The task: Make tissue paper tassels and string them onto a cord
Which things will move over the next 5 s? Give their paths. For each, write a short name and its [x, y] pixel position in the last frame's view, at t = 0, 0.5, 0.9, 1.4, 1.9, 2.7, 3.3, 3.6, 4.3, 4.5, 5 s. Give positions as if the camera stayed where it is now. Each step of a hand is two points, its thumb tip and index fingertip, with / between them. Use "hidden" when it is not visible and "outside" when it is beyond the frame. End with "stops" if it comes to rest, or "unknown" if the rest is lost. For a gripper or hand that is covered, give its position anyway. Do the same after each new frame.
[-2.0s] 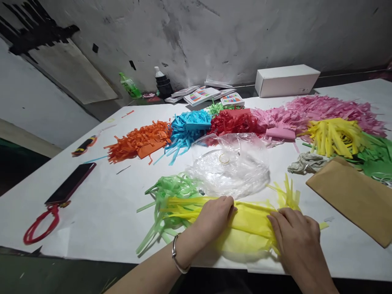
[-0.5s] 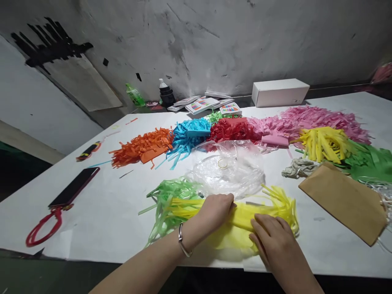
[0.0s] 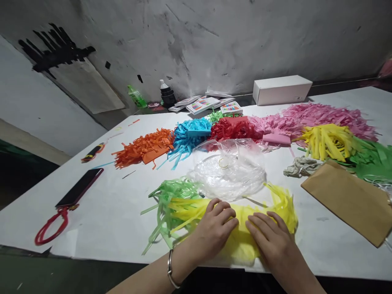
yellow fringed tissue paper tassel: [243, 216] [241, 222] [241, 221] [236, 219] [239, 219] [239, 223] [237, 221] [238, 221] [241, 222] stops
left hand: [233, 223]/[238, 226] [225, 223]/[226, 229] [226, 219]/[223, 227] [223, 214]/[219, 223] [230, 222]/[236, 226] [222, 222]/[222, 228] [229, 228]/[229, 228] [231, 226]/[229, 235] [226, 225]/[229, 229] [226, 224]/[229, 228] [226, 220]/[228, 224]
right hand: [258, 233]/[246, 225] [262, 221]/[259, 229] [259, 215]/[259, 217] [253, 227]/[244, 223] [253, 228]/[244, 223] [258, 219]/[257, 227] [249, 227]/[245, 233] [248, 231]/[241, 234] [260, 235]/[251, 237] [261, 231]/[252, 234] [258, 224]/[254, 229]

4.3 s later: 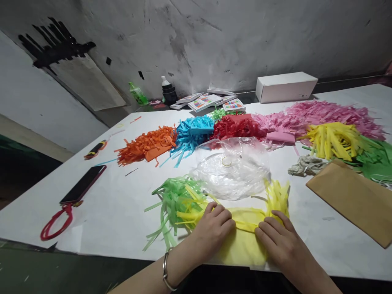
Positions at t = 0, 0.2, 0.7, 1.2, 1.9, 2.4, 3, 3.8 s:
yellow fringed tissue paper tassel: [245, 220] [245, 222] [246, 220] [244, 218] [247, 222] [248, 220] [251, 218] [258, 238]
left hand: [230, 223]/[234, 227] [230, 222]/[233, 226] [230, 218]/[232, 222] [237, 223]/[236, 227] [235, 225]/[238, 228] [241, 223]/[239, 227] [249, 231]/[246, 235] [243, 236]/[251, 238]
right hand: [265, 233]/[256, 235] [266, 230]/[256, 232] [263, 223]/[259, 228] [253, 222]/[248, 230] [261, 223]/[256, 229] [257, 221]/[252, 228] [258, 220]/[251, 228] [301, 268]/[273, 244]

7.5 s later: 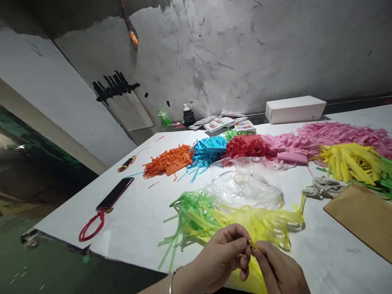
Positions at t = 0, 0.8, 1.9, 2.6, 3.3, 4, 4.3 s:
yellow fringed tissue paper tassel: [253, 252] [263, 266] [255, 264] [258, 265] [215, 243] [200, 211] [200, 211]
yellow fringed tissue paper sheet: [257, 224] [257, 224] [257, 224] [257, 224] [257, 224] [258, 239] [262, 241]
left hand: [249, 240]/[249, 243] [265, 256]/[264, 256] [250, 240]/[247, 250] [257, 251]/[256, 261] [191, 214]/[192, 218] [246, 260]/[248, 232] [237, 249]/[251, 237]
right hand: [258, 254]/[250, 261] [267, 259]/[260, 257] [263, 268]/[257, 269] [261, 267]/[256, 267] [245, 255]/[238, 235] [285, 251]/[289, 238] [291, 266]/[275, 240]

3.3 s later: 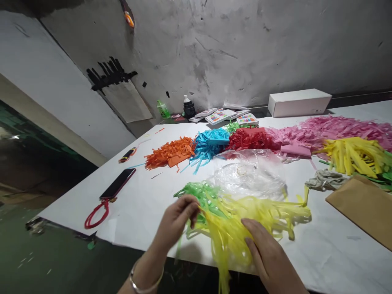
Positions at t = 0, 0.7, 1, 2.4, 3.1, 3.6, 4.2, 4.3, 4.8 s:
yellow fringed tissue paper tassel: [219, 230] [208, 199] stops
yellow fringed tissue paper sheet: [260, 215] [261, 227] [265, 229] [256, 231] [255, 228] [255, 232] [256, 233] [256, 233] [258, 230]
left hand: [198, 203]/[198, 207] [249, 246]/[251, 220] [240, 236]/[254, 225] [241, 220]/[239, 225] [245, 233]/[250, 240] [244, 235]/[251, 241] [238, 224]/[237, 231] stops
right hand: [250, 241]/[243, 223] [287, 238]/[291, 227] [294, 251]/[279, 227] [279, 249]/[265, 232] [263, 244]/[256, 234] [269, 242]/[262, 245] [276, 228]/[276, 237] [276, 228]/[278, 237] [301, 226]/[295, 221]

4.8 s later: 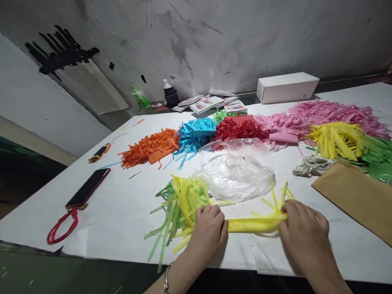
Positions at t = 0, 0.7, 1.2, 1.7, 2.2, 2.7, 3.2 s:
yellow fringed tissue paper sheet: [246, 225] [240, 225] [244, 225] [241, 237] [249, 239] [251, 237] [243, 237]
left hand: [223, 219]/[223, 228] [225, 221]/[226, 221] [234, 225]/[238, 233] unknown
right hand: [288, 216]/[282, 212] [260, 226]/[248, 225] [300, 221]/[302, 210] [250, 239]/[243, 241] [273, 240]/[266, 242] [272, 228]/[267, 232] [251, 235]/[249, 249]

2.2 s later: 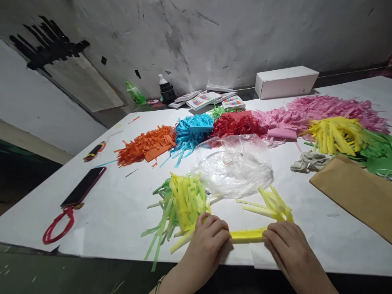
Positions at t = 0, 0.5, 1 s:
left hand: [229, 234]/[231, 243] [227, 231]/[233, 236] [237, 232]/[237, 236]
right hand: [270, 236]/[263, 238] [269, 224]/[265, 228] [248, 231]/[247, 245]

